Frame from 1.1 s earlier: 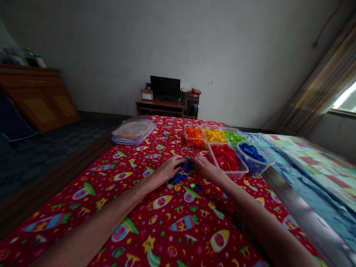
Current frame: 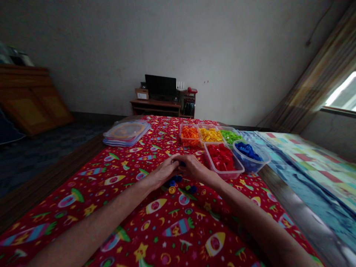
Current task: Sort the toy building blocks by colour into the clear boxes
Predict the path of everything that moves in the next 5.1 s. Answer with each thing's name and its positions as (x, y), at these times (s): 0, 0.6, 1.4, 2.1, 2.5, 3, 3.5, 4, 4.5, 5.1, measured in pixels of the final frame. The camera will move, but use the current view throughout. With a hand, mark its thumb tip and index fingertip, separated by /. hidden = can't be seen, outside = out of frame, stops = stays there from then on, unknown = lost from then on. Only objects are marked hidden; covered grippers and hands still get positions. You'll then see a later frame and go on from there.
handful of blue blocks: (180, 165) (250, 150) hidden hidden hidden hidden hidden hidden hidden hidden
handful of blue blocks: (172, 182) (172, 182) (169, 180) (174, 178) (176, 165) (184, 169) (253, 139) hidden hidden hidden
handful of blue blocks: (177, 179) (177, 179) (177, 179) (177, 179) (177, 179) (177, 179) (177, 179) (177, 179) (178, 177) (180, 167)
left hand: (184, 162)/(184, 158) (174, 161)/(177, 160) (159, 182)/(164, 180) (166, 181)/(170, 181) (178, 167)/(176, 165) (185, 165)/(181, 156) (161, 178)/(163, 176) (171, 179)/(172, 179) (174, 181)/(175, 180) (178, 167)/(173, 164)
right hand: (179, 168)/(172, 164) (251, 147)/(249, 146) (186, 174)/(180, 176) (185, 175)/(181, 175) (179, 167)/(175, 161) (181, 171)/(175, 170) (248, 140)/(247, 138) (201, 159)/(200, 164) (180, 181)/(178, 179) (183, 169)/(185, 172)

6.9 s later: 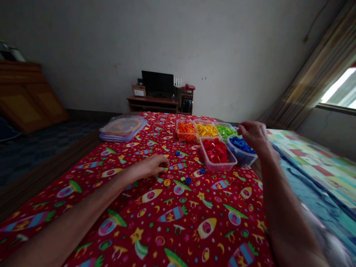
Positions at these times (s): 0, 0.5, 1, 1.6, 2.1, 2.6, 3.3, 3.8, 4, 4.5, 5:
yellow ring block: (167, 182) (167, 182) (167, 182) (167, 182) (167, 182) (168, 182) (170, 181) (173, 163) stops
blue ring block: (188, 181) (188, 181) (188, 181) (188, 181) (188, 181) (188, 181) (188, 181) (188, 181) (188, 181) (203, 163) (217, 147)
small green block: (182, 179) (182, 179) (182, 179) (179, 154) (205, 130) hidden hidden hidden hidden hidden hidden
small green block: (166, 168) (170, 157) (173, 156) (178, 154) hidden hidden hidden hidden hidden hidden hidden
left hand: (165, 170)/(166, 171) (172, 158)/(171, 159) (178, 163)/(175, 162) (181, 160)/(177, 158) (179, 168)/(178, 164) (164, 184)/(164, 180) (166, 185)/(170, 183) (176, 165)/(174, 166) stops
right hand: (240, 126)/(235, 130) (184, 161)/(180, 163) (183, 162)/(183, 165) (182, 156)/(181, 159) (204, 134)/(202, 137) (228, 119)/(228, 122) (179, 153)/(176, 155) (196, 163)/(194, 169) (206, 176)/(197, 179) (190, 183)/(187, 189) (216, 149)/(211, 151)

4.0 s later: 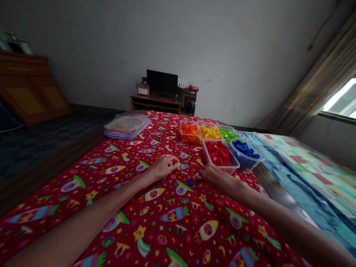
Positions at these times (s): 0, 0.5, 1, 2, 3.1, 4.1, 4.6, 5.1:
blue ring block: (190, 182) (206, 165) (221, 149) hidden hidden hidden hidden hidden
left hand: (179, 165)/(177, 166) (178, 166)/(178, 164) (178, 166)/(178, 164) (179, 162)/(173, 170) (177, 163)/(175, 172) stops
right hand: (208, 178)/(199, 181) (193, 184)/(189, 189) (219, 152)/(214, 154) (181, 167)/(180, 167) (205, 135)/(200, 134) (201, 124)/(203, 127) (205, 124)/(204, 128) (202, 128)/(202, 130)

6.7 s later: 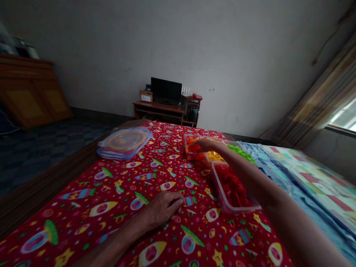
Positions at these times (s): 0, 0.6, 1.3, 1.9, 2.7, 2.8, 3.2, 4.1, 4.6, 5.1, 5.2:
clear plastic lid: (126, 139) (126, 139) (126, 139) (126, 139) (126, 139) (126, 139) (126, 139) (129, 139) (180, 133) (198, 144) (197, 141)
left hand: (185, 200)/(180, 213) (184, 200)/(181, 212) (184, 200)/(181, 211) (183, 201)/(180, 211) (184, 200)/(181, 211) (184, 200)/(181, 211) (169, 178)/(169, 185) (123, 148)/(120, 148) (174, 150)/(174, 153) (188, 155)/(190, 158) (185, 148)/(186, 149)
right hand: (197, 154)/(190, 148) (193, 146)/(187, 141) (199, 141)/(195, 143) (195, 143)/(188, 141) (193, 139)/(197, 143) (191, 143)/(195, 146) (197, 159)/(196, 163) (203, 169)/(203, 175) (200, 152)/(198, 155) (204, 145)/(202, 146) (206, 142)/(203, 144)

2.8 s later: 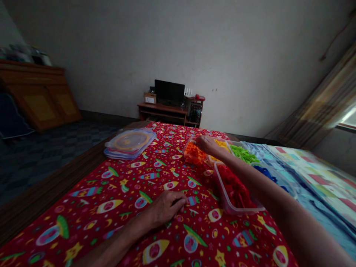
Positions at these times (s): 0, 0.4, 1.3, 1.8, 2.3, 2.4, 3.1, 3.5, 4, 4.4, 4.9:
clear plastic lid: (131, 139) (131, 139) (133, 139) (182, 134) (200, 144) (199, 141) (179, 125) (181, 125) (197, 135) (200, 142) (191, 135)
left hand: (186, 199)/(183, 211) (171, 177)/(172, 184) (127, 148)/(125, 148) (177, 150)/(177, 153) (190, 155)/(192, 158) (187, 148)/(189, 150) (180, 139)/(178, 140) (181, 142)/(180, 141) (189, 152)/(190, 154) (192, 155)/(194, 158) (183, 149)/(184, 149)
right hand: (193, 144)/(198, 146) (200, 159)/(199, 163) (206, 169)/(205, 175) (202, 152)/(200, 155) (207, 146)/(205, 147) (208, 142)/(206, 144) (197, 143)/(194, 143) (198, 141)/(194, 142) (206, 129)/(201, 131) (211, 144)/(207, 143) (205, 147)/(201, 148)

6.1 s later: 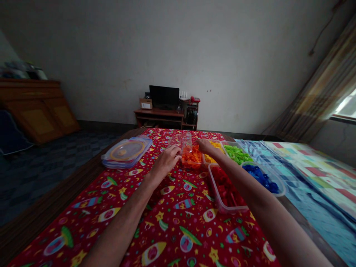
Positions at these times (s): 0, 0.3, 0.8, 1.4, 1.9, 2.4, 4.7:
clear plastic lid: (186, 142) (188, 144) (192, 149) (191, 151) (191, 151) (204, 133) (192, 155)
left hand: (179, 156)/(180, 157) (182, 158)/(183, 159) (189, 162)/(191, 165) (182, 151)/(182, 155) (179, 150)/(181, 154) (189, 152)/(188, 149) (188, 148)/(184, 152)
right hand: (201, 147)/(195, 145) (203, 148)/(196, 148) (201, 143)/(200, 144) (203, 146)/(202, 147) (204, 148)/(202, 147) (208, 143)/(206, 147) (203, 148)/(203, 147)

